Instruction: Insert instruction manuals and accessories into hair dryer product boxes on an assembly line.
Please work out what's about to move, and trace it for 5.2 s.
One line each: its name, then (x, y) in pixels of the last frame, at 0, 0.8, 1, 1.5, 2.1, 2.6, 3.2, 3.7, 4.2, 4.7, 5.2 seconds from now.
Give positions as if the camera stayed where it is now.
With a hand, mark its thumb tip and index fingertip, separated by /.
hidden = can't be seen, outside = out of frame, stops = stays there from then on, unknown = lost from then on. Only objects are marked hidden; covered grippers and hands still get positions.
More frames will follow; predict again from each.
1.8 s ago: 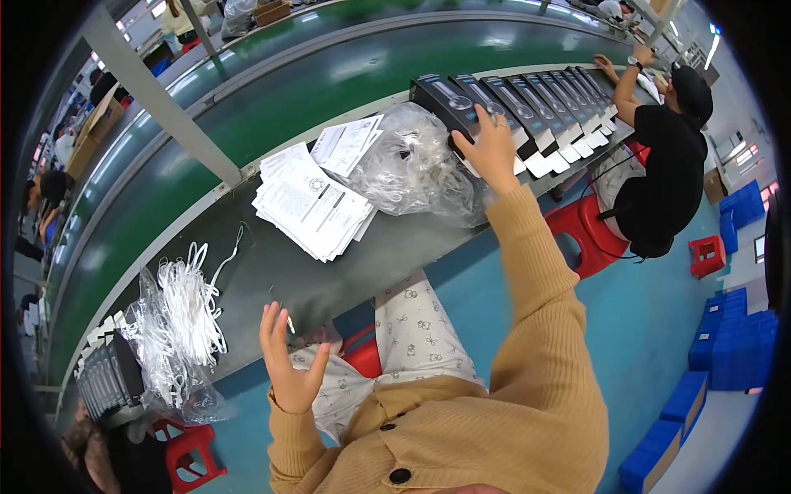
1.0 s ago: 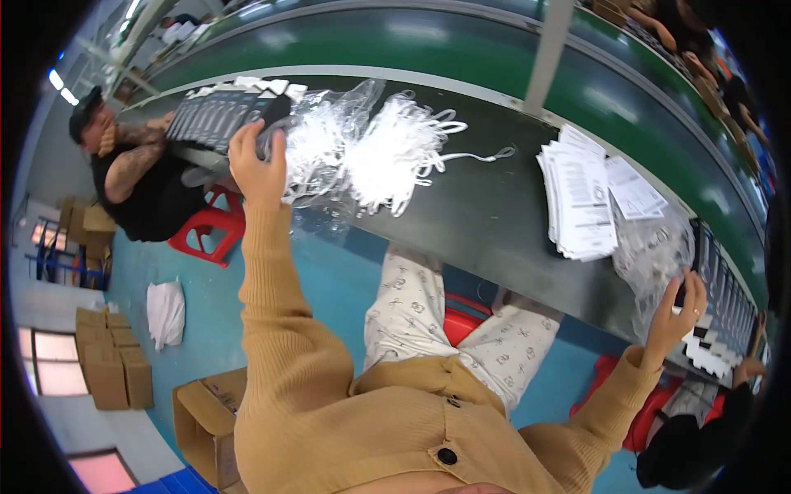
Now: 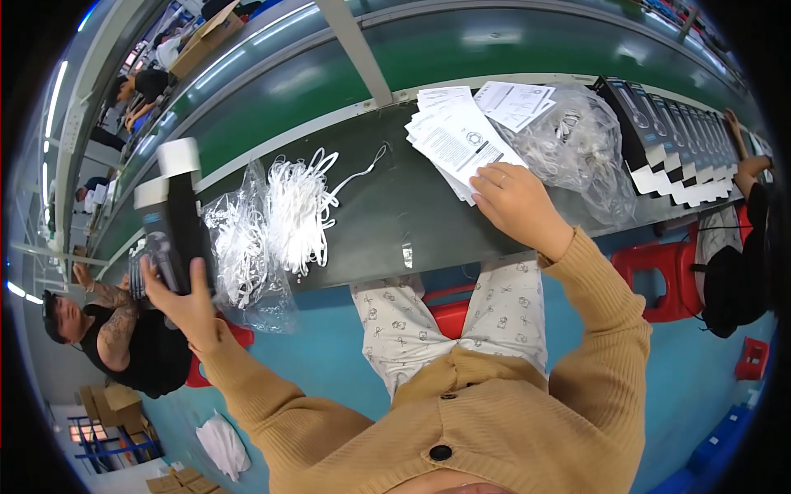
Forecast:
black product box: (177, 235) (358, 217) stops
white instruction manual: (473, 148) (456, 166) (471, 157) (460, 153) (469, 277) (459, 281) (429, 293) (424, 320) (447, 318) (441, 304) (451, 307)
coiled white cable: hidden hidden hidden hidden (567, 127) (586, 122) (421, 310) (423, 323) (440, 326) (439, 316) (460, 327)
white wrist strap: hidden hidden hidden hidden hidden hidden hidden (298, 196) (302, 158) (465, 278) (453, 274)
left hand: (199, 260)/(151, 255) (434, 240)/(427, 205) (449, 212)/(452, 186) (447, 173)/(403, 149) (410, 244)/(458, 217) (406, 253)/(458, 230) (373, 279)/(426, 251) (389, 297)/(425, 291) (408, 295)/(453, 286) (396, 289)/(459, 269) (410, 281)/(459, 263)
right hand: (480, 200)/(477, 180) (509, 193)/(520, 196) (489, 209)/(503, 208) (542, 165)/(554, 174) (559, 127)/(572, 122) (590, 115)/(588, 119) (397, 255)/(407, 243) (310, 207)/(300, 200) (313, 152)/(320, 145) (465, 321)/(454, 307) (478, 327)/(470, 325)

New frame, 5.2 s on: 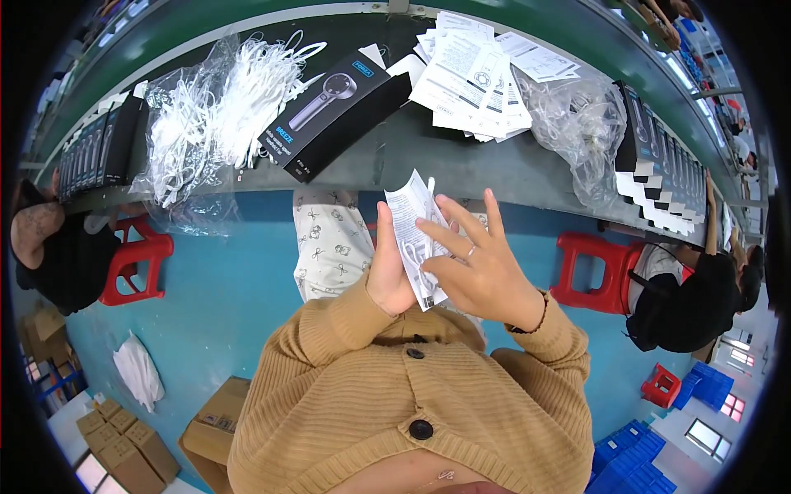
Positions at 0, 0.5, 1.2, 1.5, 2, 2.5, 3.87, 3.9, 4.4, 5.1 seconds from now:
black product box: (334, 114) (334, 114) (334, 114) (334, 114) (358, 90) (321, 156) (625, 148) (631, 150) (584, 158) (651, 134)
white instruction manual: (419, 241) (418, 230) (412, 209) (421, 209) (496, 125) (437, 143) hidden hidden hidden hidden
left hand: (374, 201)/(435, 195) (374, 198)/(424, 192) (362, 164)/(400, 173) (382, 162)/(419, 176) (363, 115)/(338, 44) (322, 193)/(317, 120) (483, 206)/(541, 147) (489, 208)/(544, 151) (434, 250)/(434, 223) (390, 267)/(381, 239)
right hand: (445, 269)/(438, 265) (428, 276)/(433, 252) (443, 264)/(452, 243) (452, 249)/(461, 225) (543, 176)/(544, 167) (511, 166)/(508, 158) (612, 220)/(626, 208) (627, 216)/(639, 207) (621, 191)/(620, 183) (684, 186)/(686, 189)

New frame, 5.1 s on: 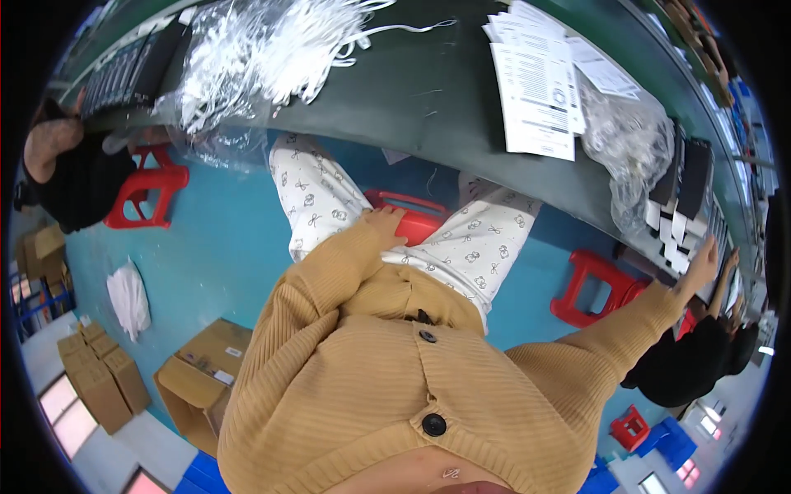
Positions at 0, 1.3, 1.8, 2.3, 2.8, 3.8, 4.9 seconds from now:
white instruction manual: (395, 156) (395, 156) (395, 156) (396, 146) (345, 145) (277, 245) (470, 255)
left hand: (408, 239)/(405, 209) (333, 222)/(330, 204) (323, 205)/(331, 192) (320, 206)/(326, 195) (354, 221)/(349, 204) (336, 214)/(369, 194) (441, 220)/(471, 218)
right hand: (710, 240)/(711, 243) (466, 174)/(467, 178) (480, 169)/(484, 172) (430, 144)/(431, 133) (395, 134)/(400, 134) (362, 234)/(362, 222) (464, 249)/(476, 200)

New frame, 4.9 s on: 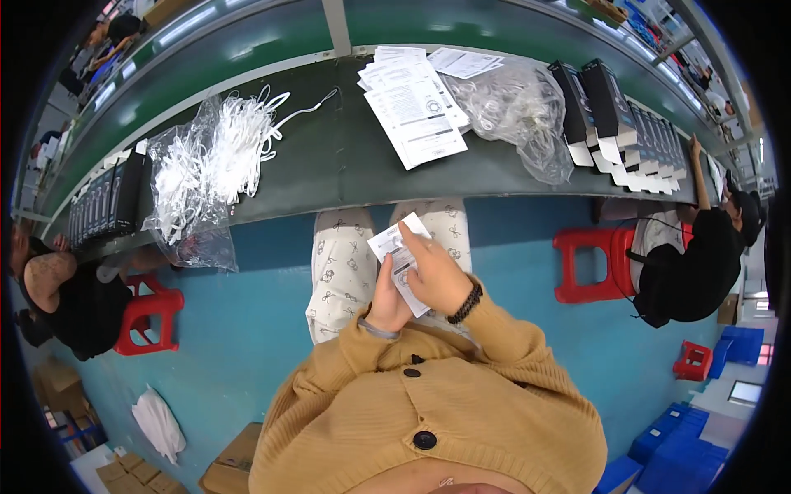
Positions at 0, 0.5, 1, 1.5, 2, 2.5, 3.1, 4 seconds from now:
white instruction manual: (403, 262) (378, 259) (378, 271) (367, 269) (371, 264) (361, 264) (337, 266) (409, 208)
coiled white cable: hidden hidden hidden (527, 82) (549, 105) (353, 265) hidden hidden
left hand: (388, 255)/(414, 242) (378, 269)/(389, 252) (380, 268)/(383, 256) (364, 265)/(368, 251) (367, 262)/(370, 247) (321, 271)/(351, 243) (330, 269)/(331, 249) (142, 199)/(120, 192)
right hand: (413, 267)/(402, 222) (389, 282)/(375, 243) (529, 88)/(531, 82) (523, 80)/(528, 80) (538, 108)/(548, 107) (367, 262)/(369, 255) (353, 285)/(346, 253) (413, 230)/(419, 233)

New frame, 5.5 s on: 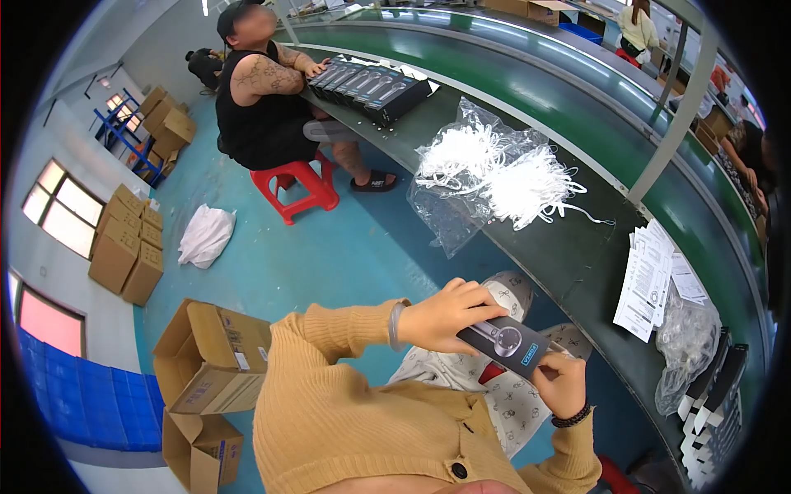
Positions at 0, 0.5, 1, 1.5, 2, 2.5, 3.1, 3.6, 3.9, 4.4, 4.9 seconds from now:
black product box: (504, 340) (516, 344) (602, 347) hidden (739, 403) stops
black product box: (402, 103) (402, 103) (402, 103) (402, 103) (402, 103) (424, 108) (579, 238) (570, 249) stops
white instruction manual: (640, 303) (640, 303) (640, 303) (640, 303) (640, 303) (640, 303) (651, 293) (583, 326) (551, 351) (539, 353) (534, 351)
left hand: (476, 352)/(506, 312) (488, 360)/(520, 319) (536, 335)/(581, 277) (396, 109)/(382, 88) (400, 112)/(380, 88) (418, 112)/(400, 92) (549, 250)/(551, 202) (558, 291)/(595, 305) (541, 310)/(573, 332) (532, 315)/(559, 334) (527, 315)/(554, 332)
right hand: (537, 366)/(536, 363) (556, 371)/(561, 352) (599, 409)/(639, 370) unknown

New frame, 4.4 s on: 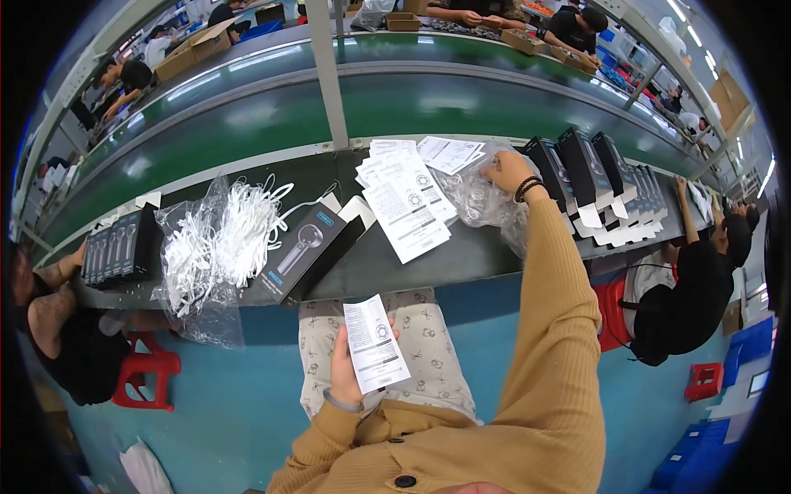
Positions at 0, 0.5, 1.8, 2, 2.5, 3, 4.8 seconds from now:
white instruction manual: (376, 343) (370, 347) (358, 343) (348, 352) (312, 367) (289, 358) (290, 369)
coiled white cable: hidden (506, 164) (362, 354) (346, 356) (324, 367) (302, 361) hidden
left hand: (341, 324)/(378, 311) (337, 328)/(373, 314) (326, 339)/(365, 311) (317, 343)/(350, 320) (295, 354)/(324, 341) (273, 358)/(293, 329) (292, 369)/(296, 354)
right hand: (488, 167)/(493, 161) (501, 168)/(507, 166) (368, 361)/(374, 354) (352, 346)/(352, 334) (312, 196)/(314, 188) (296, 266)/(303, 266) (336, 371)/(333, 366)

